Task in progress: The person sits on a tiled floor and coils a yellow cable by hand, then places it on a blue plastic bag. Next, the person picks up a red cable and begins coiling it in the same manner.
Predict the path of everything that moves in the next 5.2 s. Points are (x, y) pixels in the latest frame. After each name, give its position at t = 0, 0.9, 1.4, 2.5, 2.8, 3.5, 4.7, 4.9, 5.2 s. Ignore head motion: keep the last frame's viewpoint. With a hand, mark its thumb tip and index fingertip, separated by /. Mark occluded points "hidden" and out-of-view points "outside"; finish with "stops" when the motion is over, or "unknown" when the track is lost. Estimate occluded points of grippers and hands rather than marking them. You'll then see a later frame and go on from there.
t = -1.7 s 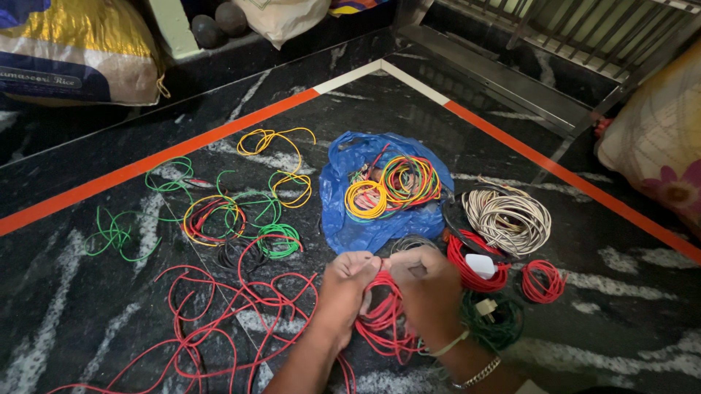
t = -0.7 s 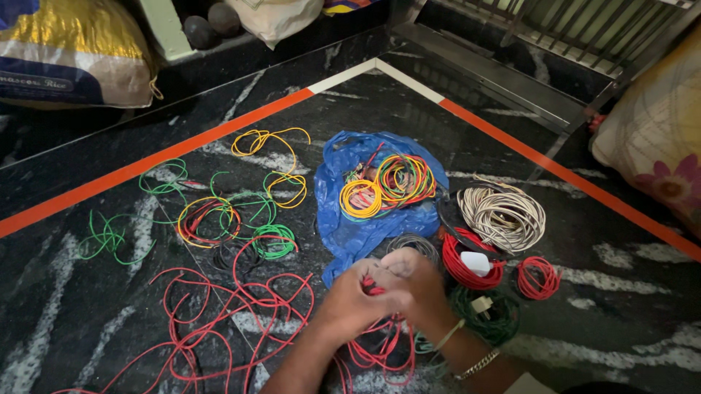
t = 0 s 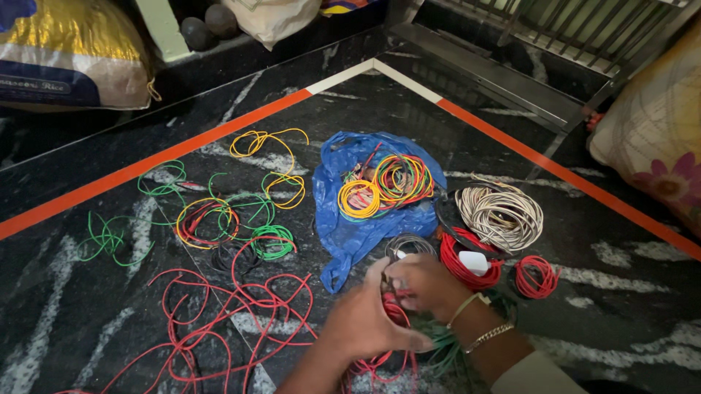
large red cable coil: (386, 334) (400, 330) (403, 333) (420, 338) (395, 328) (389, 316) (392, 304) stops
left hand: (423, 346)/(377, 256) (384, 304)/(409, 273) (389, 299)/(405, 281) (400, 318)/(433, 283) (377, 303)/(403, 271) (373, 289)/(391, 263) (380, 261)/(378, 276) (373, 256)/(375, 270) (362, 246)/(372, 261)
right hand: (392, 286)/(386, 281) (445, 224)/(445, 227) (455, 217)/(451, 223) (459, 221)/(458, 222) (444, 215)/(444, 215) (390, 287)/(381, 267) (388, 281)/(394, 259) (392, 299)/(384, 270) (388, 292)/(384, 287)

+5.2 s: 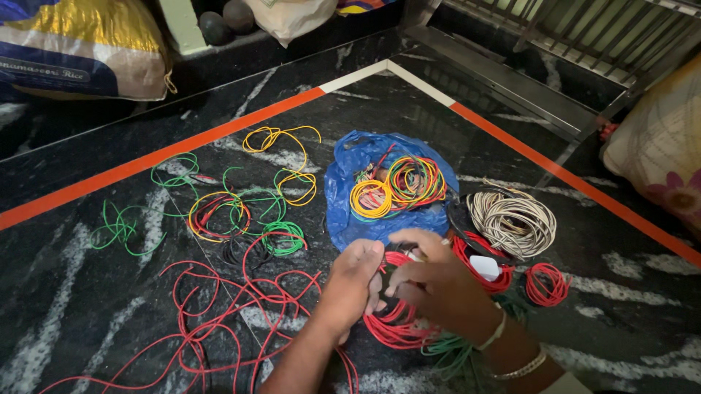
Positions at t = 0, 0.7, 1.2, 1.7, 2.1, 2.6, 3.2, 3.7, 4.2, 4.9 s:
large red cable coil: (402, 302) (398, 304) (390, 306) (388, 306) (386, 297) (388, 298) (389, 302) (398, 307) (390, 303) (385, 308)
left hand: (378, 245)/(387, 260) (375, 248)/(378, 267) (371, 248)/(376, 271) (378, 262)/(386, 261) (385, 260)/(387, 249) (383, 261)/(380, 254) (387, 265)/(382, 264) (397, 275)/(392, 266) (390, 271)/(392, 261) (393, 278)/(393, 266)
right hand: (403, 292)/(399, 287) (413, 271)/(406, 277) (385, 310)/(385, 305) (397, 292)/(390, 279) (415, 262)/(415, 272) (414, 263)/(402, 258) (416, 269)/(409, 273) (424, 278)/(418, 280) (414, 267)/(408, 272) (404, 275)/(403, 276)

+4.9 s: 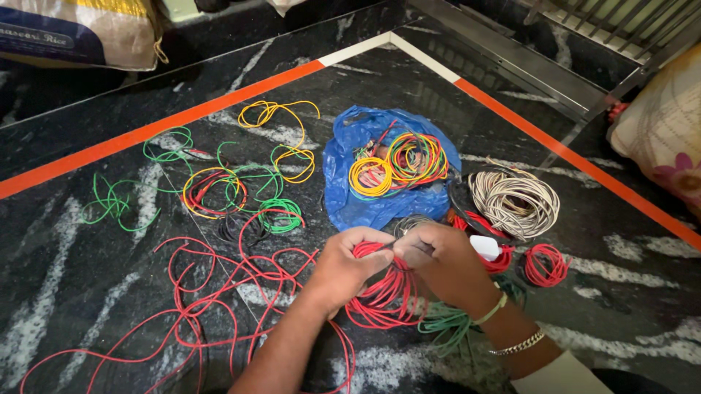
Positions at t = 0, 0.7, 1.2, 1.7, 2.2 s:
left hand: (391, 255)/(391, 244) (374, 241)/(373, 239) (375, 241)/(369, 244) (368, 237)/(375, 237) (404, 264)/(388, 222)
right hand: (402, 252)/(401, 254) (396, 246)/(396, 245) (397, 252)/(401, 255) (395, 251)/(398, 250) (412, 247)/(416, 239)

